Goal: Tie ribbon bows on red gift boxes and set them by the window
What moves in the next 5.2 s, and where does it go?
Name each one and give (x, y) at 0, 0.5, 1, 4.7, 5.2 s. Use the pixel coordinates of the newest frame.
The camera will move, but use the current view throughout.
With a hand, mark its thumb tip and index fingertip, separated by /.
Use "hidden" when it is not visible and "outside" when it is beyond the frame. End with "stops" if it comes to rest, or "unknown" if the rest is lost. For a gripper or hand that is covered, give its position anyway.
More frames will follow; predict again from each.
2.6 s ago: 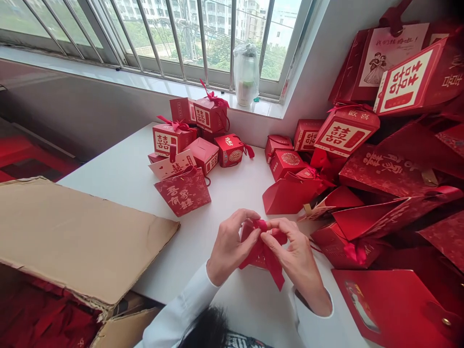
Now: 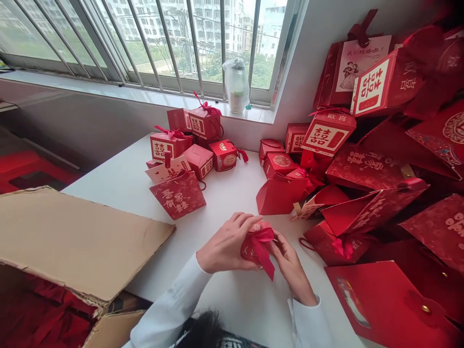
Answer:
red gift box with ribbon bow: (257, 244) (248, 235) (248, 236) hidden hidden
left hand: (263, 271)/(268, 221) (238, 248)/(225, 200) (249, 278)/(225, 213) (197, 148)/(176, 125) (380, 114)/(446, 7)
right hand: (270, 240)/(264, 227) (271, 241)/(269, 225) (271, 235)/(268, 223) (257, 243)/(248, 246) unknown

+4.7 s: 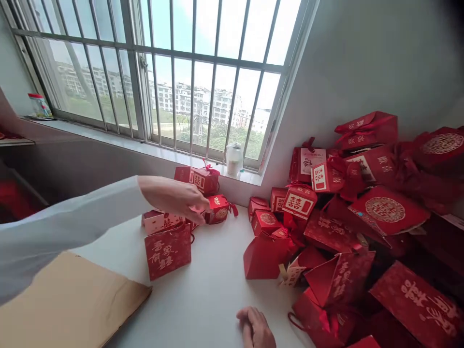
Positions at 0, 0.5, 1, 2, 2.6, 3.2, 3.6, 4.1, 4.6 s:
red gift box with ribbon and cord handle: (328, 176) (328, 176) (323, 159) (242, 310) (246, 307) (244, 306) (249, 316) (262, 315) (261, 305)
left hand: (212, 210)/(200, 192) (333, 195)/(346, 150) (329, 181)/(334, 132) (231, 312)/(246, 259) (245, 274)/(250, 264) (243, 280)/(245, 282) (242, 296)/(234, 299) (235, 306)/(224, 307) (192, 251)/(189, 255)

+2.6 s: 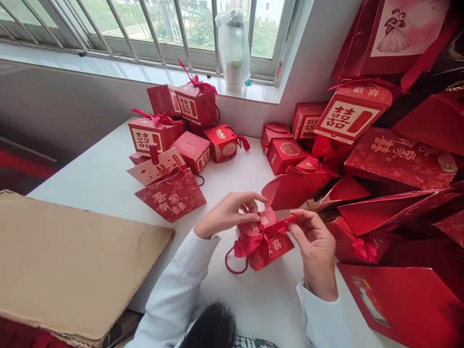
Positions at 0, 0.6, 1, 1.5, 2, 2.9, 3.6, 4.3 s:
red gift box with ribbon and cord handle: (265, 240) (264, 241) (270, 248) (284, 245) (286, 245) (287, 248) (286, 229) (283, 229)
left hand: (265, 218)/(270, 206) (263, 224)/(265, 224) (264, 241)/(254, 243) (257, 249)/(244, 253) (191, 206)/(188, 210) (288, 233)/(294, 230) (275, 234)/(270, 238) (273, 212)/(278, 219)
right hand: (289, 221)/(291, 213) (268, 247)/(271, 256) (290, 238)/(294, 250) (315, 243)/(317, 249) (374, 252)/(379, 261) (316, 269)/(319, 253) (288, 242)/(302, 228) (312, 225)/(309, 213)

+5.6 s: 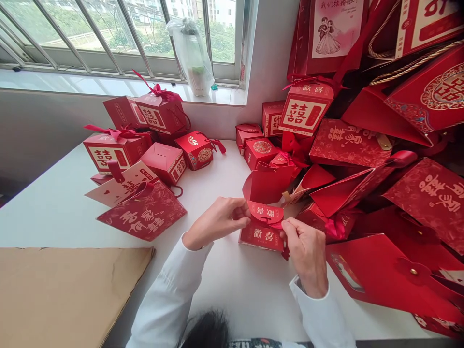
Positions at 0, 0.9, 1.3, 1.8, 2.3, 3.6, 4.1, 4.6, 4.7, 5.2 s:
left hand: (247, 220)/(248, 224) (258, 213)/(250, 224) (260, 209)/(252, 222) (262, 218)/(251, 230) (260, 220)/(251, 230) (262, 233)/(247, 241) (245, 222)/(250, 235) (259, 226)/(257, 232) (262, 226)/(261, 231) (261, 228)/(264, 230)
right hand: (287, 221)/(287, 241) (277, 224)/(277, 230) (281, 221)/(282, 233) (282, 222)/(282, 233) (285, 227)/(286, 239) (282, 227)/(285, 239) (280, 229)/(286, 242) (279, 232)/(280, 239) (279, 231)/(280, 239) (273, 226)/(269, 233)

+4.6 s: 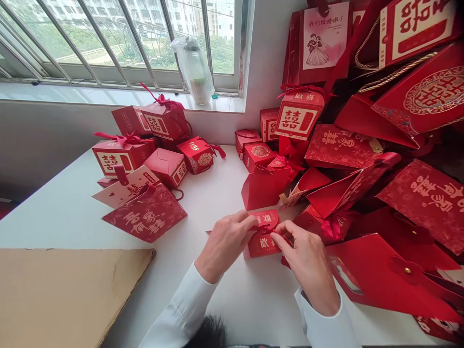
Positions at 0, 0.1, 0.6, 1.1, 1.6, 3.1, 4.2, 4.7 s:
left hand: (256, 226)/(254, 232) (259, 227)/(258, 232) (257, 228)/(260, 231) (249, 222)/(249, 231) (247, 219)/(242, 240) (248, 228)/(244, 233) (257, 238)/(248, 263) (254, 256)/(243, 246)
right hand: (275, 233)/(276, 239) (275, 232)/(276, 239) (269, 227)/(265, 233) (275, 227)/(278, 236) (278, 230)/(279, 240) (278, 234)/(276, 241) stops

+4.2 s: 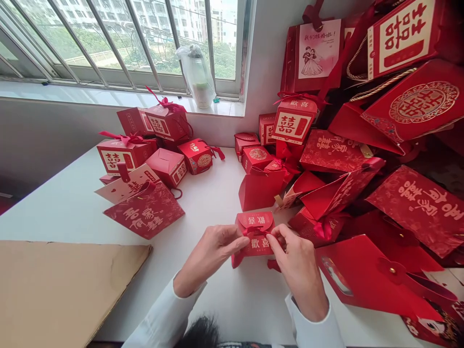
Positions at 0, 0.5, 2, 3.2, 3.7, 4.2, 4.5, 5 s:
left hand: (249, 236)/(240, 259) (246, 252)/(237, 244) (268, 234)/(264, 236) (266, 237)/(266, 217) (256, 226)/(262, 228) (258, 225)/(261, 215) (261, 223)/(256, 224) (260, 223)/(259, 219)
right hand: (271, 234)/(269, 242) (270, 234)/(269, 243) (278, 232)/(273, 239) (274, 213)/(268, 215) (263, 244)/(259, 228) (265, 233)/(268, 221) (263, 228)/(259, 223) (263, 225)/(260, 229)

